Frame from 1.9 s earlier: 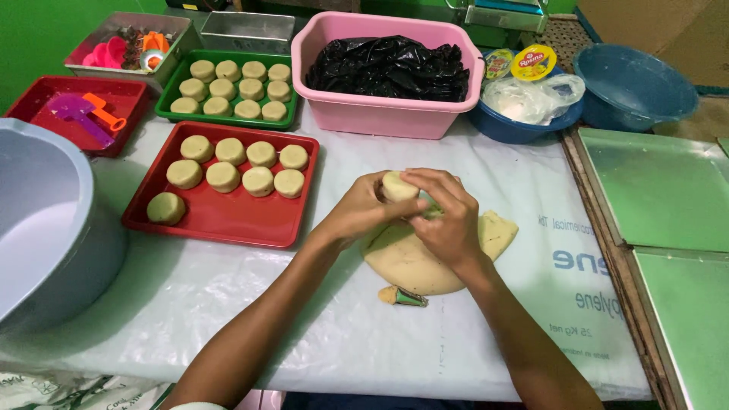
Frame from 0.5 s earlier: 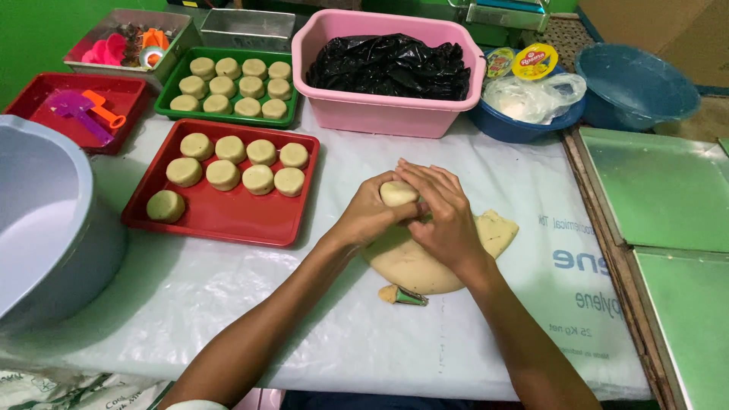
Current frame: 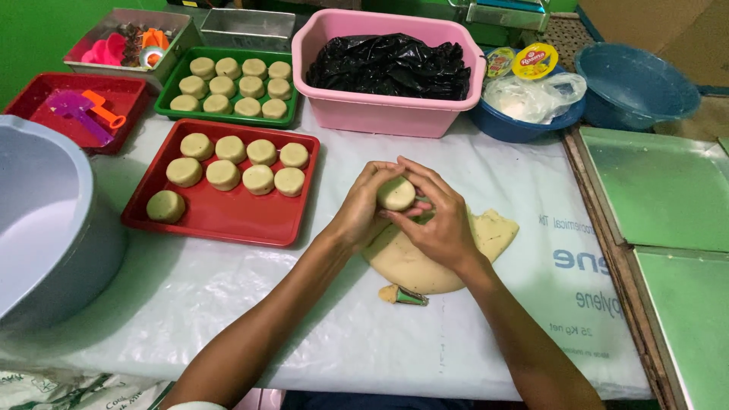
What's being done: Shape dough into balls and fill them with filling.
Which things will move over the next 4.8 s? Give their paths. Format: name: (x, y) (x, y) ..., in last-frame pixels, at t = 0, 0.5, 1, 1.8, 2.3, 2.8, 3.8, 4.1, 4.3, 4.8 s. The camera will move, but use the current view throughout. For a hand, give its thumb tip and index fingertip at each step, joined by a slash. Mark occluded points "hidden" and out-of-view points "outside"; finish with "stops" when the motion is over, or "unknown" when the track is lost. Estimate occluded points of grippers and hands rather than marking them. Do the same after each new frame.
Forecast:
round shaped dough ball: (396, 194) (409, 203) (414, 206) (419, 204) (443, 166) (429, 184) (414, 200) (414, 200) (408, 202) (464, 150)
left hand: (399, 163)/(400, 169) (421, 208)/(402, 157) (422, 223)/(402, 149) (422, 220)/(402, 143) (414, 179)/(413, 179) (394, 167)/(415, 182) (424, 196)/(425, 195) (427, 212)/(424, 202) (425, 212)/(421, 201) (397, 178)/(424, 195)
right hand: (384, 212)/(395, 169) (392, 215)/(392, 179) (395, 218)/(394, 190) (396, 227)/(396, 185) (428, 179)/(439, 138) (433, 186)/(427, 146) (400, 226)/(394, 174) (404, 223)/(394, 179) (408, 223)/(388, 189) (455, 169)/(460, 133)

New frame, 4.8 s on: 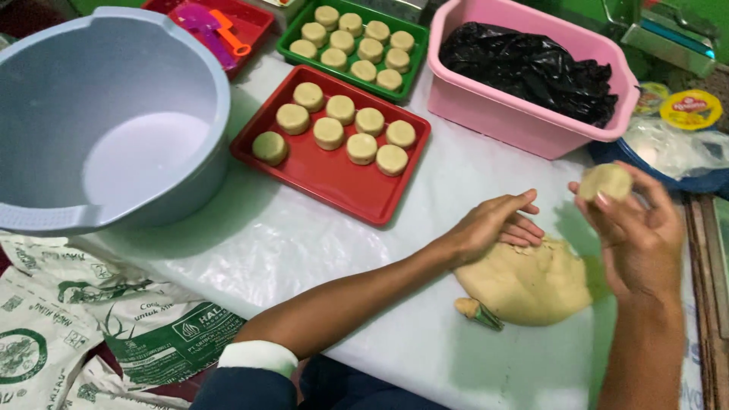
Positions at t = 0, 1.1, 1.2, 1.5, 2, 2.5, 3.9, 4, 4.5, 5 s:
round shaped dough ball: (605, 184) (310, 159) (306, 161) (302, 160) (306, 155) stops
left hand: (527, 192)/(538, 216) (533, 209)/(532, 224) (532, 213)/(529, 226) (532, 217)/(531, 225) (530, 225)/(530, 226) (537, 231)/(542, 226) (556, 248)/(561, 234) (556, 250)/(562, 234) (588, 310)/(604, 223) (598, 303)/(597, 255)
right hand: (602, 204)/(618, 167) (310, 181)/(302, 148) (307, 179)/(299, 145) (318, 180)/(304, 145) (331, 176)/(321, 149) (595, 214)/(598, 204) (616, 219)/(608, 257) (621, 214)/(614, 254) (626, 208)/(603, 249) (649, 205)/(611, 246)

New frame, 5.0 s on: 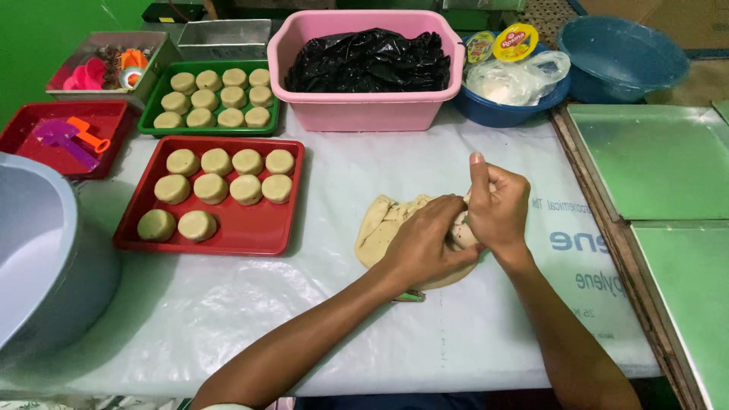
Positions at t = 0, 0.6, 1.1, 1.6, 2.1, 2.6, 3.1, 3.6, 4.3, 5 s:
small irregular dough lump: (469, 214) (526, 185) (454, 165) (401, 197) (398, 197) (402, 200) stops
left hand: (481, 255)/(466, 214) (475, 241)/(465, 212) (446, 198)/(430, 173) (428, 189)/(429, 181) (421, 187)/(430, 183) (428, 194)/(431, 196) (430, 198)/(431, 198) (431, 199)/(431, 200) (427, 187)/(431, 190) (426, 194)/(433, 184)
right hand: (479, 156)/(469, 202) (547, 134)/(532, 170) (475, 179)/(464, 142) (413, 221)/(414, 184) (482, 183)/(494, 213) (478, 228)/(474, 211) (486, 214)/(475, 207) (485, 204)/(473, 195) (473, 174)/(480, 158) (439, 191)/(437, 171)

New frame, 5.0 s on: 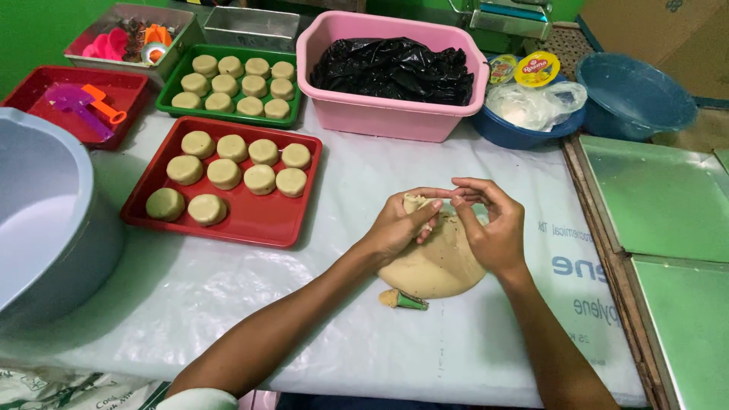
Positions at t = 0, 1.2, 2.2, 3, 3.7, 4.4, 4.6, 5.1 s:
small irregular dough lump: (417, 207) (415, 209) (431, 209) (427, 216) stops
left hand: (441, 202)/(447, 194) (443, 193)/(422, 235) (452, 221)/(452, 206) (426, 194)/(428, 226) (440, 195)/(436, 226) (435, 197)/(430, 220) (426, 196)/(434, 216) (442, 206)/(435, 222)
right hand: (454, 201)/(455, 181) (456, 197)/(454, 185) (451, 201)/(441, 186) (433, 218)/(428, 208) (470, 186)/(465, 175) (454, 223)/(452, 218) (452, 226)/(451, 199) (448, 225)/(449, 211)

